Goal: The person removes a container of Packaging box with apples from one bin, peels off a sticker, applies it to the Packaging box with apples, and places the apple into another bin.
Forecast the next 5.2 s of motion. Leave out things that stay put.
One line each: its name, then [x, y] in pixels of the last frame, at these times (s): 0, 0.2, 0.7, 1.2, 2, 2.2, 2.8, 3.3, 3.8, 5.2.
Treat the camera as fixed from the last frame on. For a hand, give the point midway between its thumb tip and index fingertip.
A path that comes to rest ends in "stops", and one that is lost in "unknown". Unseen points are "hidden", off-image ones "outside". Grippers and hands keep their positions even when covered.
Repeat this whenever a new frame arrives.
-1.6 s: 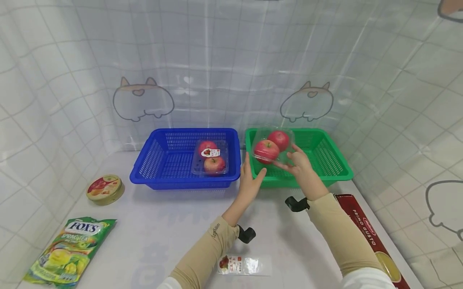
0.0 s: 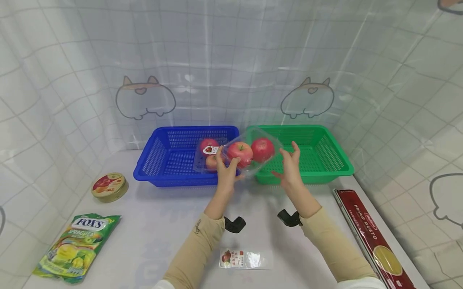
clear plastic box of two apples: [251, 152] [250, 156] [246, 165] [244, 170] [242, 184] [241, 188] [241, 199] [241, 205] stops
left hand: [223, 152] [220, 153] [213, 155] [210, 159] [207, 173] [206, 178] [207, 189] [208, 194] [209, 196] [210, 198]
right hand: [281, 146] [282, 144] [270, 149] [264, 158] [264, 174] [263, 179] [262, 189] [261, 195] [260, 197] [259, 199]

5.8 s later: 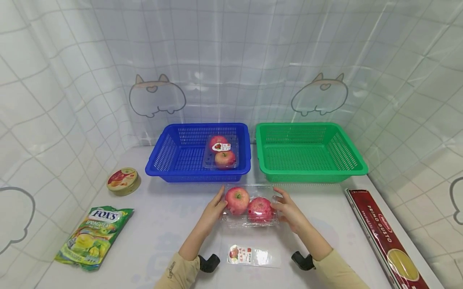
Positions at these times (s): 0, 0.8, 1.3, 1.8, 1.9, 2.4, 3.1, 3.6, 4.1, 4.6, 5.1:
left hand: [218, 196] [210, 204] [211, 217] [215, 225] [216, 226] [219, 233] [221, 236] [221, 237] [221, 237] [222, 239] [230, 248]
right hand: [267, 198] [274, 196] [270, 204] [256, 222] [253, 226] [245, 242] [243, 254] [247, 256] [243, 259] [241, 262] [240, 254]

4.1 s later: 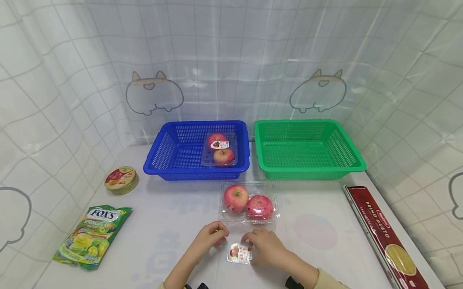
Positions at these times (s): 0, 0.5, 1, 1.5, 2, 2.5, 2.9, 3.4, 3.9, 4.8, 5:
white and red fruit sticker: [240, 253] [241, 254] [240, 248] [239, 244] [233, 245] [233, 244] [231, 241] [225, 232] [239, 202] [246, 197] [247, 198]
left hand: [221, 235] [221, 237] [229, 245] [225, 242] [226, 253] [229, 256] [217, 250] [208, 236] [222, 213] [236, 206] [237, 207]
right hand: [243, 256] [240, 260] [239, 252] [232, 248] [228, 253] [227, 247] [234, 246] [237, 246] [236, 211] [244, 193] [244, 194]

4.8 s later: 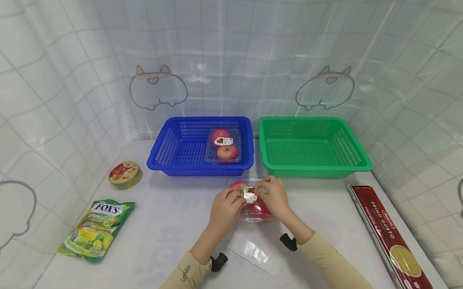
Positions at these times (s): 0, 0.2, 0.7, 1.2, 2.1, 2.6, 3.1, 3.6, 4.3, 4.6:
clear plastic box of two apples: [251, 201] [251, 201] [251, 201] [251, 201] [251, 201] [251, 200] [251, 201] [253, 203] [257, 209] [252, 205]
white and red fruit sticker: [250, 195] [250, 196] [250, 196] [251, 197] [251, 196] [250, 196] [251, 197] [254, 200] [260, 201] [254, 197]
left hand: [240, 203] [241, 205] [242, 207] [242, 196] [237, 194] [222, 192] [221, 193] [222, 197] [223, 198] [220, 196]
right hand: [248, 191] [247, 192] [249, 189] [247, 197] [253, 198] [265, 192] [261, 196] [267, 198] [265, 188] [259, 183]

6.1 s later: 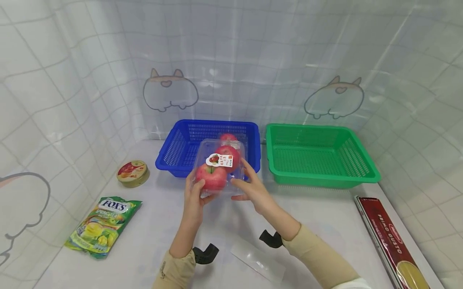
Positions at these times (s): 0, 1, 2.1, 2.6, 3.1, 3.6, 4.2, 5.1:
clear plastic box of two apples: [218, 167] [207, 152] [197, 141] [195, 148] stops
white and red fruit sticker: [220, 161] [208, 147] [198, 136] [193, 143] [194, 145] stops
left hand: [192, 174] [182, 161] [160, 166] [162, 168] [162, 168] [162, 168] [161, 168] [177, 174]
right hand: [230, 169] [218, 156] [205, 144] [199, 149] [199, 150] [201, 153] [201, 150] [222, 152]

